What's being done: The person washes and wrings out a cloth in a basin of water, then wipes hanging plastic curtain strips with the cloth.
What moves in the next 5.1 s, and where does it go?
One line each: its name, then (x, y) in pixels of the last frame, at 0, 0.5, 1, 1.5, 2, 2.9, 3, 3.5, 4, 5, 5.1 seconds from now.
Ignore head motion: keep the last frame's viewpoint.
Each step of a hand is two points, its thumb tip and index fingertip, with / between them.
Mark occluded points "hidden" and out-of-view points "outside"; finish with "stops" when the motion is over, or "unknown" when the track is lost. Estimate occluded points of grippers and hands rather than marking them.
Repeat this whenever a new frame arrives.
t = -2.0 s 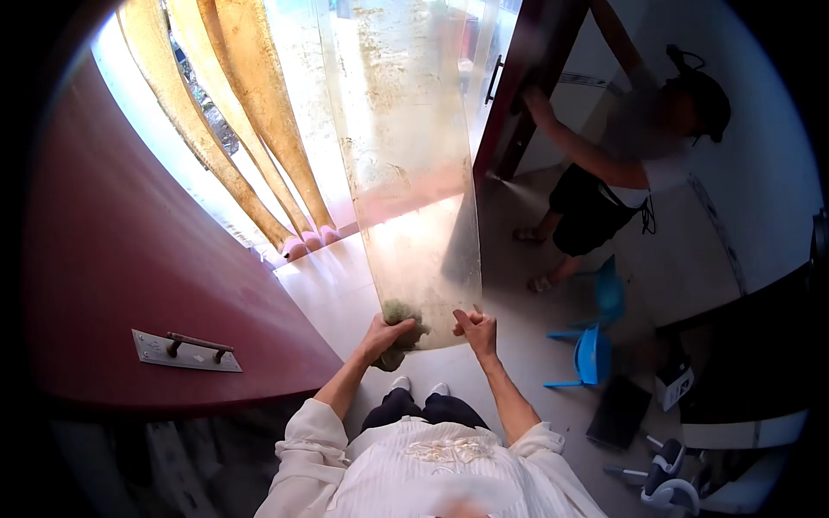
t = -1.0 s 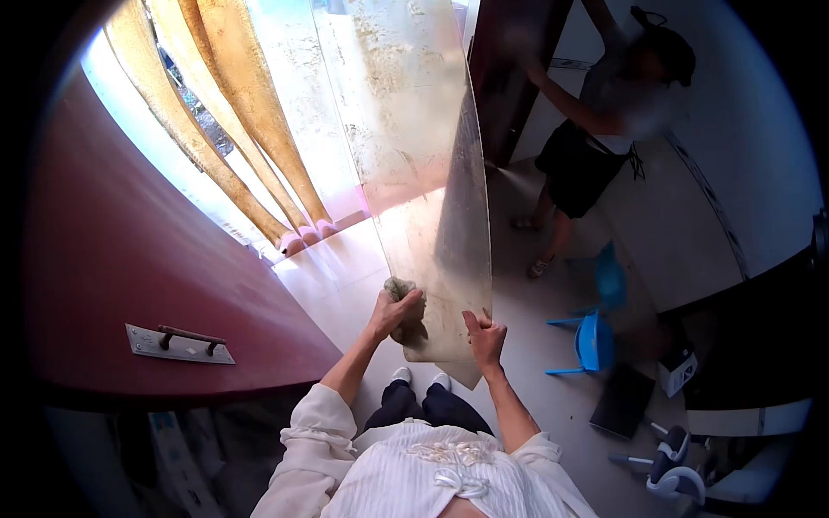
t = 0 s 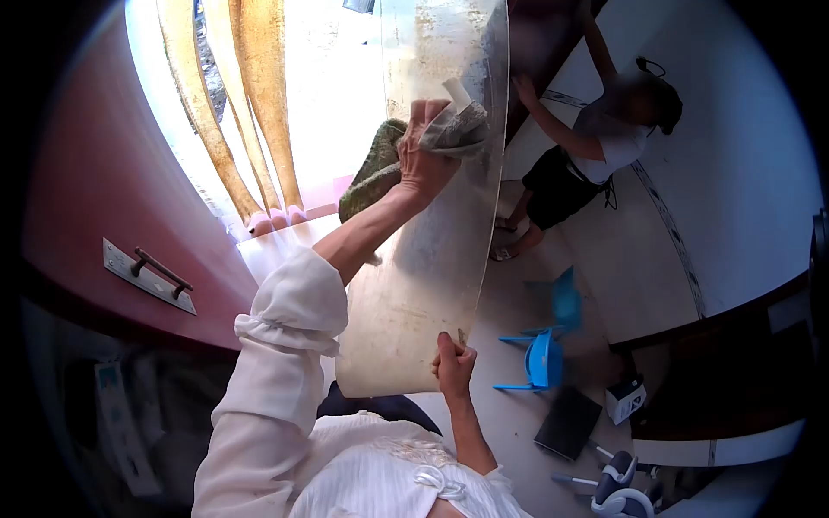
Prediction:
green cloth: (412, 149) (426, 159) (400, 289) (335, 217) (376, 127) (369, 137) (393, 233) (384, 133) (412, 190) (385, 113) (389, 144)
translucent plastic curtain strip: (434, 207) (406, 191) (438, 168) (434, 172) (445, 172) (447, 156) (450, 157) (407, 141) (414, 129) (406, 83) (405, 94)
left hand: (463, 155)/(461, 124) (427, 130)/(431, 118) (392, 278)/(393, 270) (325, 176)/(344, 189) (392, 122)/(400, 131) (385, 142)/(393, 141) (386, 221)/(400, 221) (410, 122)/(441, 123) (429, 194)/(451, 178) (422, 132)/(421, 127) (403, 144)/(405, 143)
right hand: (444, 332)/(439, 361) (426, 321)/(425, 348) (454, 323)/(447, 345) (454, 327)/(449, 348) (458, 334)/(453, 360) (445, 313)/(438, 337) (454, 310)/(448, 334) (433, 311)/(433, 336) (436, 300)/(433, 321) (422, 303)/(421, 325) (422, 308)/(421, 329)

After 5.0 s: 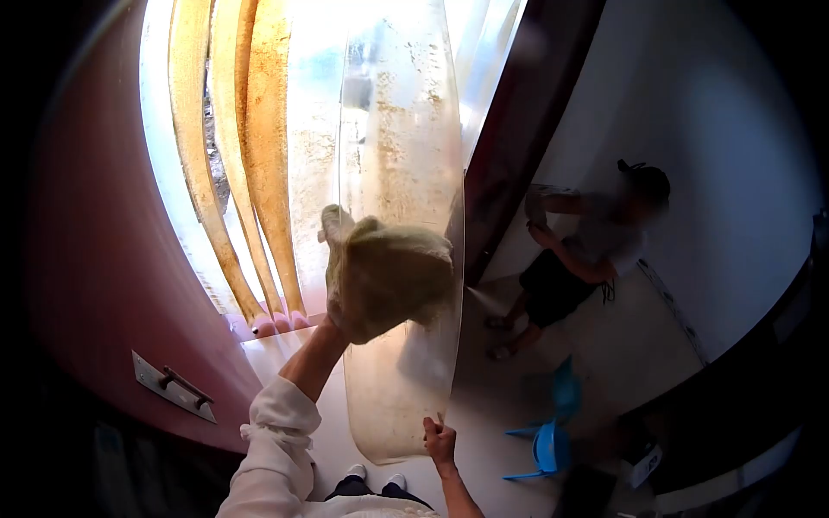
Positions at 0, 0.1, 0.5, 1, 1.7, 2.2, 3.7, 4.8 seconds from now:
green cloth: (386, 275) (391, 297) (357, 360) (391, 473) (398, 401) (413, 502) (497, 451) outside
translucent plastic curtain strip: (402, 227) (401, 236) (413, 292) (424, 355) (453, 413) (445, 406) (474, 435) (497, 433)
left hand: (419, 292)/(418, 286) (403, 299)/(405, 295) (357, 350)/(361, 349) (402, 472)/(405, 470) (396, 390)/(400, 385) (411, 501)/(411, 486) (482, 472)/(498, 463) outside
right hand: (426, 419)/(426, 437) (427, 423)/(426, 440) (429, 426)/(427, 446) (470, 451)/(469, 465) (486, 500)/(485, 511) (487, 495)/(485, 507) (495, 508)/outside (527, 516)/(519, 507)

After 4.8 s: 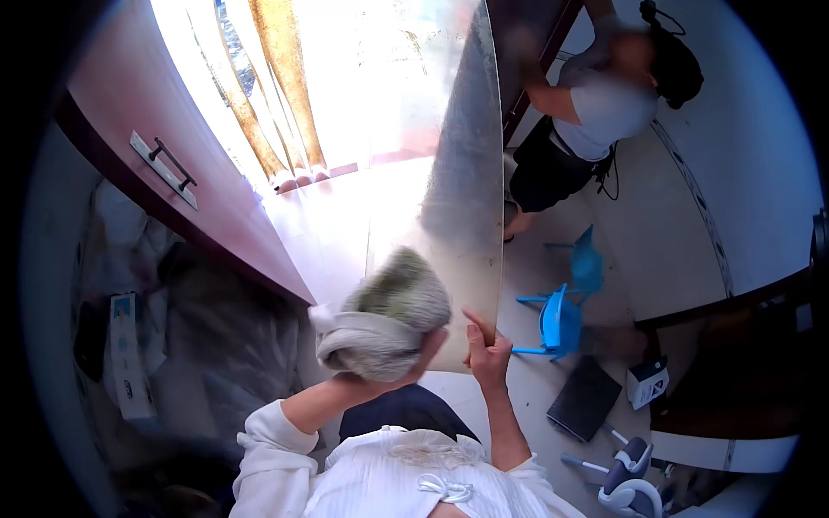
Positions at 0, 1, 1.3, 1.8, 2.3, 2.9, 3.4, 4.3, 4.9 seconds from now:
green cloth: (386, 317) (428, 218) (426, 206) (403, 206) (386, 222) (368, 205) (384, 25) (363, 123) (348, 65)
translucent plastic curtain strip: (438, 188) (428, 204) (419, 208) (433, 201) (434, 196) (392, 160) (369, 103) (343, 60) (319, 95)
left hand: (416, 332)/(409, 321) (464, 255)/(467, 241) (442, 216)/(439, 205) (430, 228)/(424, 214) (417, 227)/(415, 221) (414, 247)/(412, 226) (381, 35)/(381, 19) (376, 141)/(391, 129) (354, 59)/(361, 46)
right hand: (472, 324)/(467, 314) (462, 325)/(449, 321) (444, 329)/(432, 329) (452, 332)/(442, 330) (450, 336)/(436, 337) (432, 312)/(422, 316) (397, 263)/(384, 273) (358, 235)/(356, 244) (335, 244)/(333, 253)

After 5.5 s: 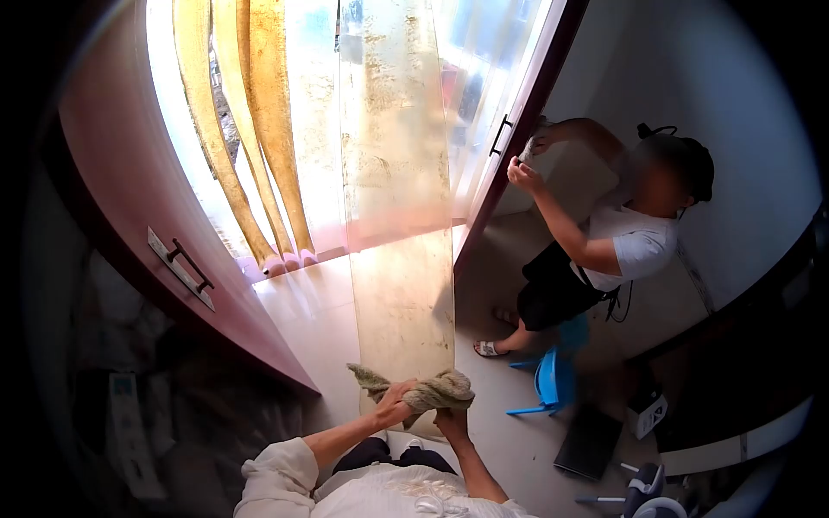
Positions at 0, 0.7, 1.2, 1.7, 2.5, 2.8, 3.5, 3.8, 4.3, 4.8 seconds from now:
green cloth: (425, 391) (442, 212) (426, 384) (414, 442) (440, 508) (466, 452) (446, 464) (365, 504) (438, 439) (458, 475)
translucent plastic curtain strip: (399, 214) (407, 193) (389, 205) (392, 291) (459, 434) (453, 408) (405, 416) (428, 403) (416, 406) (444, 374)
left hand: (421, 398)/(429, 388) (390, 161)/(447, 177) (409, 363)/(432, 373) (396, 427)/(411, 437) (411, 492)/(447, 486) (446, 467)/(469, 462) (424, 464)/(455, 465) (350, 486)/(373, 485) (456, 424)/(455, 420) (460, 497)/(458, 487)
right hand: (435, 395)/(436, 387) (443, 418)/(436, 433) (443, 413)/(440, 423) (450, 427)/(451, 443) (486, 505)/(476, 505) (477, 510)/(472, 515) outside (455, 513)/(449, 502) outside/(428, 515) (465, 496)/(459, 488)

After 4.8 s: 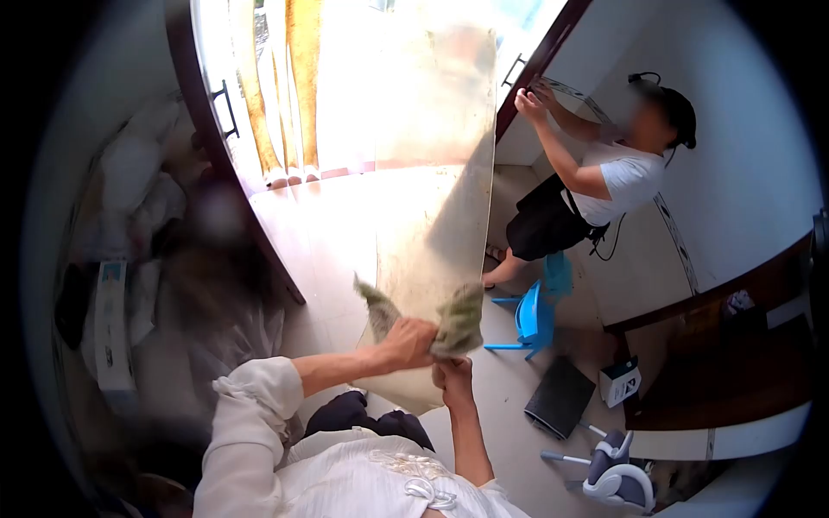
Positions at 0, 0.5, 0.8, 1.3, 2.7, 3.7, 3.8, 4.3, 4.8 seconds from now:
green cloth: (434, 324) (446, 142) (458, 315) (422, 327) (371, 168) (376, 250) (379, 282) (349, 295) (353, 362)
translucent plastic curtain strip: (434, 207) (437, 213) (463, 198) (446, 197) (417, 237) (422, 222) (424, 221) (394, 220) (414, 233)
left hand: (434, 352)/(433, 339) (438, 140)/(447, 131) (415, 330)/(424, 313) (436, 356)/(449, 320) (382, 158)/(388, 157) (390, 264)/(397, 250) (386, 277)/(396, 267) (362, 301)/(363, 285) (363, 358)/(359, 345)
right hand: (439, 354)/(433, 346) (430, 367)/(417, 360) (455, 363)/(445, 355) (436, 383)/(428, 386) (432, 387)/(421, 389) (427, 359)/(417, 368) (431, 356)/(421, 365) (418, 352)/(410, 364) (426, 355)/(418, 366)

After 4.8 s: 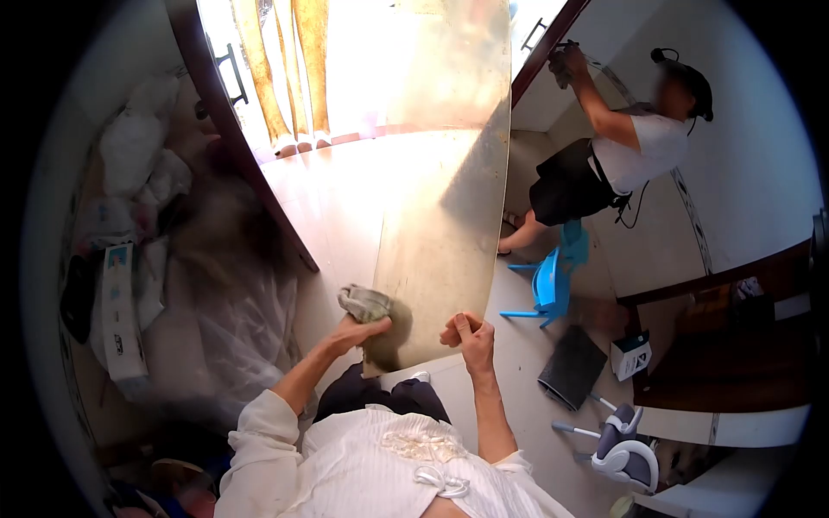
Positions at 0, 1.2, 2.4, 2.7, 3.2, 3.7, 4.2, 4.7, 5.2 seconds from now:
green cloth: (377, 324) (448, 341) (505, 93) (496, 110) (387, 298) (516, 260) (464, 351) (433, 432) (440, 461)
translucent plastic curtain strip: (446, 181) (458, 164) (500, 93) (513, 96) (500, 175) (517, 200) (493, 305) (473, 336) (490, 391)
left hand: (389, 319)/(382, 306) (460, 350)/(469, 339) (488, 92)/(500, 62) (511, 148)/(515, 122) (385, 273)/(396, 278) (508, 244)/(523, 248) (475, 336)/(473, 325) (435, 424)/(435, 415) (446, 458)/(448, 453)
right hand: (459, 314)/(450, 327) (461, 357)/(467, 340) (475, 350)/(459, 364) (491, 333)/(474, 346) (535, 288)/(523, 307) (548, 298)/(547, 321) (508, 375)/(511, 380) (485, 419)/(500, 410) (511, 430)/(518, 431)

